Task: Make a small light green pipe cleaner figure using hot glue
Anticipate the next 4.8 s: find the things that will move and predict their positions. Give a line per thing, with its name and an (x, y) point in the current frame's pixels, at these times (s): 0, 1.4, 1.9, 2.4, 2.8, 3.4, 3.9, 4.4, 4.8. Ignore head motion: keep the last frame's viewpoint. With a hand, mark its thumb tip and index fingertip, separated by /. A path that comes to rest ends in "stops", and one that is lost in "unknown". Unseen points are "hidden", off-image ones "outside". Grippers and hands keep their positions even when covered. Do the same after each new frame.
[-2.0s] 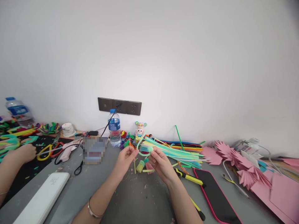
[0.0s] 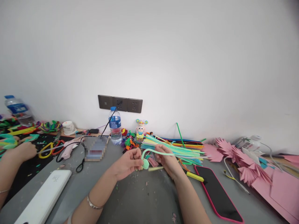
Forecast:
light green coiled pipe cleaner: (145, 162) (148, 166) (148, 169) (149, 168) (151, 167) (151, 166) (148, 163) (147, 161) (146, 160)
left hand: (144, 162)/(136, 158) (146, 162)/(138, 156) (146, 165)/(139, 158) (149, 165)/(140, 159) (151, 164)/(140, 159) (149, 163)/(142, 160) (149, 160)/(146, 156) stops
right hand: (156, 147)/(157, 151) (153, 161)/(152, 164) (152, 168)/(150, 170) (152, 167)/(151, 168) (156, 167)/(151, 167) (155, 167)/(153, 168) (151, 164)/(151, 165) (149, 162)/(150, 162) (148, 161)/(149, 162)

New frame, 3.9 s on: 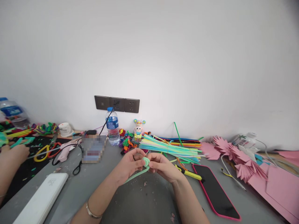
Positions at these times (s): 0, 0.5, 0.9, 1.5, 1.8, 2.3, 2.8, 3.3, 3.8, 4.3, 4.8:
light green coiled pipe cleaner: (146, 163) (144, 161) (144, 161) (144, 159) (146, 165) (144, 158) (142, 156) (142, 157) (142, 157) (144, 158) (143, 159)
left hand: (146, 161)/(144, 156) (146, 160)/(142, 156) (146, 159)/(143, 156) (145, 158)/(143, 154) (147, 167)/(142, 160) (144, 158)/(137, 155) (141, 153)/(139, 152) (142, 153)/(139, 151) (141, 152)/(138, 151) (142, 153)/(138, 155) (142, 153)/(136, 157)
right hand: (148, 164)/(148, 165) (146, 162)/(147, 163) (145, 162)/(147, 162) (148, 155)/(146, 157) (147, 154)/(148, 161) (150, 148)/(151, 155) (146, 154)/(147, 158) (146, 155)/(147, 156) (146, 154)/(143, 153) (145, 158)/(144, 156) (146, 158)/(143, 156)

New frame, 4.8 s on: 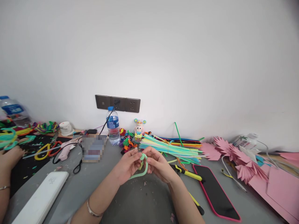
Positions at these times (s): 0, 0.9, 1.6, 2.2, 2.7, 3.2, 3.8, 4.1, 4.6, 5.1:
light green coiled pipe cleaner: (143, 159) (144, 160) (144, 157) (144, 156) (150, 152) (150, 150) (148, 151) (146, 152) (145, 155) (145, 158)
left hand: (143, 153)/(136, 157) (143, 155)/(139, 159) (143, 153)/(132, 158) (143, 153)/(135, 156) (140, 151)/(138, 155) (143, 157)/(141, 154) (143, 153)/(140, 152) (142, 152)/(142, 151) (142, 153)/(140, 154) (144, 157)/(138, 157)
right hand: (147, 158)/(144, 156) (143, 163)/(142, 155) (143, 158)/(141, 154) (142, 157)/(141, 154) (150, 153)/(148, 151) (151, 151)/(150, 148) (147, 153)/(147, 151) (146, 155)/(146, 152) (145, 158)/(143, 155) (144, 162)/(143, 157)

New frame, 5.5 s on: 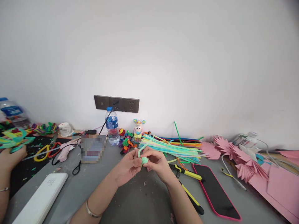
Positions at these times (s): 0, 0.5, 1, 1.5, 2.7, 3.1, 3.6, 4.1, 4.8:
light green coiled pipe cleaner: (144, 159) (144, 160) (140, 158) (143, 161) (139, 154) (141, 157) (143, 159) (144, 161) (146, 167)
left hand: (143, 159)/(140, 157) (143, 160)/(138, 160) (140, 157)/(134, 155) (141, 161)/(134, 157) (137, 152)/(128, 153) (140, 154)/(130, 155) (142, 155)/(133, 156) (143, 159)/(133, 158) (141, 163)/(141, 168)
right hand: (143, 163)/(141, 158) (142, 164)/(141, 160) (147, 155)/(144, 152) (144, 155)/(142, 156) (142, 158)/(143, 160) (144, 160)/(142, 160) (144, 159)/(144, 161) (145, 161)/(145, 163) (146, 167)/(147, 168)

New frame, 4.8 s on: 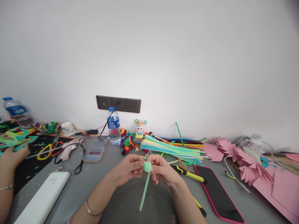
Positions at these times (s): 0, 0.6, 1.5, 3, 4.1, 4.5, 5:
light green coiled pipe cleaner: (147, 167) (147, 169) (145, 159) (142, 155) (142, 154) (142, 155) (144, 158)
left hand: (143, 163)/(143, 169) (146, 167)/(141, 171) (144, 156)/(138, 166) (141, 152)/(140, 158) (143, 154)/(142, 159) (142, 154)/(139, 159) (144, 157)/(143, 160)
right hand: (148, 167)/(149, 168) (147, 167)/(146, 167) (148, 157)/(145, 158) (146, 157)/(142, 150) (146, 155)/(145, 152) (145, 154)/(143, 153) (146, 159)/(145, 160)

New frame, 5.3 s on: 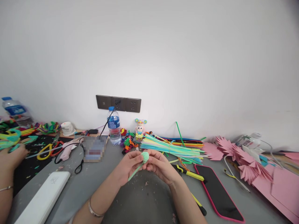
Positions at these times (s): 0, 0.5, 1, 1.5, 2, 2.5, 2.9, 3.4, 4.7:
light green coiled pipe cleaner: (145, 157) (146, 158) (148, 153) (152, 147) (147, 152) (146, 155) stops
left hand: (145, 156)/(144, 159) (146, 157)/(145, 161) (144, 153)/(144, 158) (146, 156)/(145, 154) (140, 151)/(141, 149) (141, 151)/(143, 153) (142, 150)/(141, 155) (140, 150)/(139, 153) (145, 155)/(147, 159)
right hand: (147, 157)/(145, 158) (148, 159)/(147, 159) (150, 153)/(149, 158) (154, 147)/(154, 153) (150, 153)/(146, 153) (148, 156)/(144, 157) (148, 156)/(143, 158) (147, 157)/(144, 160) (148, 156)/(144, 158)

